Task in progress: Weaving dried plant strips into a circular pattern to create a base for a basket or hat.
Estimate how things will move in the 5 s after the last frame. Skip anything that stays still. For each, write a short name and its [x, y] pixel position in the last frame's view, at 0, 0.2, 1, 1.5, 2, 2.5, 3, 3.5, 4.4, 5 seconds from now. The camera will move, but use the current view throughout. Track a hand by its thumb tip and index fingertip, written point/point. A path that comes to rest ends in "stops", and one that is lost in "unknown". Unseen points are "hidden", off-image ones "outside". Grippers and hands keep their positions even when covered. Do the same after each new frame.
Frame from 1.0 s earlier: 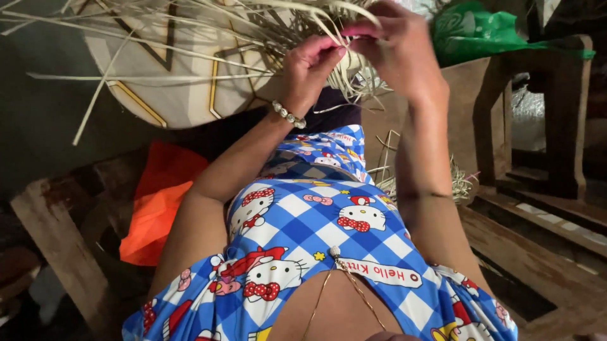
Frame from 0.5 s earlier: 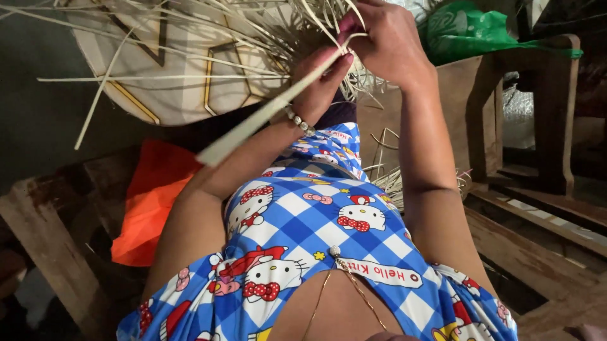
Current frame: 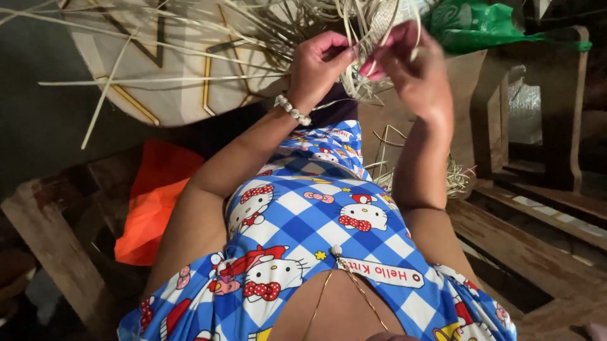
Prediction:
woven straw piece with loose strips: [360, 36] [364, 35] [364, 35] [354, 34] [344, 37] [342, 34] [342, 34] [333, 36] [359, 43] [350, 37]
left hand: [353, 51]/[353, 49] [354, 52]/[353, 51] [357, 55]/[357, 50] [352, 53]/[354, 53] [346, 50]/[341, 25] [349, 50]/[348, 48] [346, 52]/[345, 58] [350, 57]/[345, 65] [341, 43]/[342, 37] [347, 45]/[352, 36]
right hand: [377, 50]/[382, 53] [377, 63]/[384, 60] [365, 63]/[371, 61] [355, 56]/[362, 59] [346, 27]/[339, 30] [354, 13]/[366, 17] [351, 45]/[355, 43] [340, 17]/[356, 26] [384, 49]/[397, 43] [359, 40]/[358, 28]

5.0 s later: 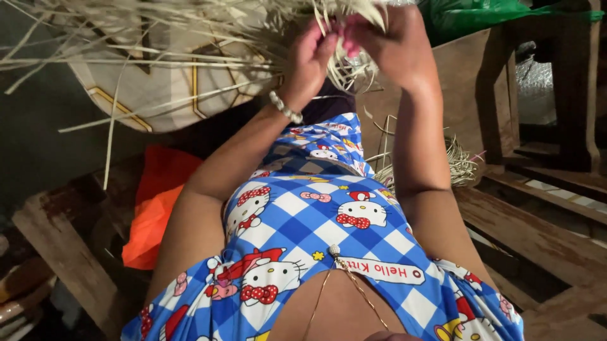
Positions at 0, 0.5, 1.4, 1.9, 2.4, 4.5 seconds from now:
woven straw piece with loose strips: [340, 28] [341, 24] [344, 22] [360, 33] [353, 27] [331, 31]
left hand: [338, 37]/[342, 27] [346, 41]/[344, 24] [351, 43]/[349, 38] [349, 41]/[351, 34] [349, 35]/[340, 24] [342, 41]/[337, 36]
right hand: [348, 31]/[346, 18] outside [350, 13]/[355, 13] [384, 49]/[390, 41] [359, 63]/[361, 65] unknown

